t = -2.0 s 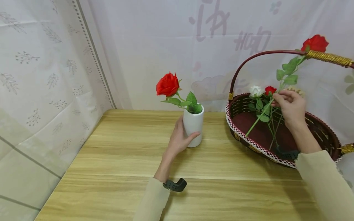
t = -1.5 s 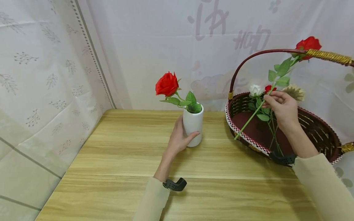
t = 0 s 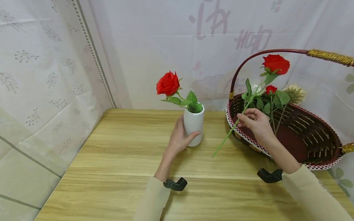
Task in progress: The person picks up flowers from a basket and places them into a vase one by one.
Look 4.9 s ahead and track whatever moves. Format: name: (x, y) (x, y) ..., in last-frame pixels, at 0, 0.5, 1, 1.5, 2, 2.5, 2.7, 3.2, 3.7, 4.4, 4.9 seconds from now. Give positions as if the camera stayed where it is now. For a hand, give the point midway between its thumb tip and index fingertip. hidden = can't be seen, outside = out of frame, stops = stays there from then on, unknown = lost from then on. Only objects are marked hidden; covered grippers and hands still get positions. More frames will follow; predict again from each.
large long-stemmed red rose: (252, 98) (243, 96) (235, 88) (234, 74) (242, 60) (248, 50) (250, 45) (250, 43) (242, 49) (228, 60) (219, 65)
right hand: (237, 115) (231, 116) (224, 110) (222, 98) (229, 80) (235, 66) (236, 62) (235, 60) (227, 67) (214, 79) (207, 83)

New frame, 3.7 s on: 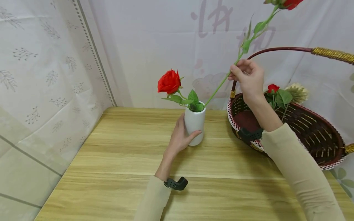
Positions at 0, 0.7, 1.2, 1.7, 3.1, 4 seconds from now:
large long-stemmed red rose: (246, 47) (231, 58) (221, 63) (213, 64) (196, 65) (191, 61)
right hand: (230, 65) (216, 77) (209, 82) (202, 86) (193, 93) (191, 96)

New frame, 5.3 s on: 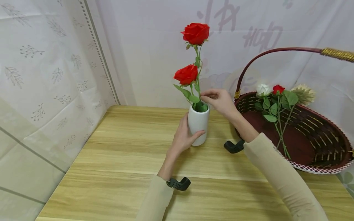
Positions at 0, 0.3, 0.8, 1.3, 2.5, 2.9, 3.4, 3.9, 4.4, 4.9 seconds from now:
right hand: (197, 96) (198, 95) (203, 96) (210, 101) (249, 95) (265, 90) (281, 92) (295, 97) (296, 108) (288, 113)

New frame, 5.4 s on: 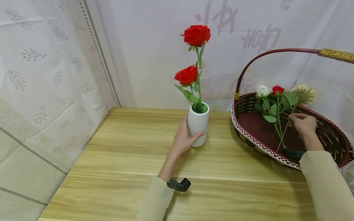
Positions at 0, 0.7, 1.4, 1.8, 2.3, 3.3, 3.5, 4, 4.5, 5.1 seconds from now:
pale yellow sunflower: (294, 108) (303, 102) (304, 93) (306, 89) (303, 87) (280, 93) (276, 93) (262, 90) (257, 78) (260, 59)
right hand: (287, 115) (293, 108) (297, 96) (296, 92) (288, 92) (264, 98) (259, 98) (250, 97) (246, 87) (246, 68)

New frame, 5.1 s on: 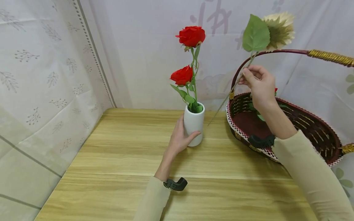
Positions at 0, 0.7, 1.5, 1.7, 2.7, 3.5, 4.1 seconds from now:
pale yellow sunflower: (252, 59) (252, 53) (231, 61) (225, 65) (212, 75) (206, 82) (204, 85)
right hand: (240, 69) (239, 60) (221, 70) (217, 73) (205, 84) (199, 92) (197, 94)

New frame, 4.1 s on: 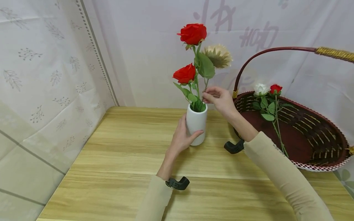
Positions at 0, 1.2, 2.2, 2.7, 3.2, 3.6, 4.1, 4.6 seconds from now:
right hand: (200, 93) (202, 95) (216, 101) (231, 99) (246, 99) (258, 99) (270, 99) (278, 104)

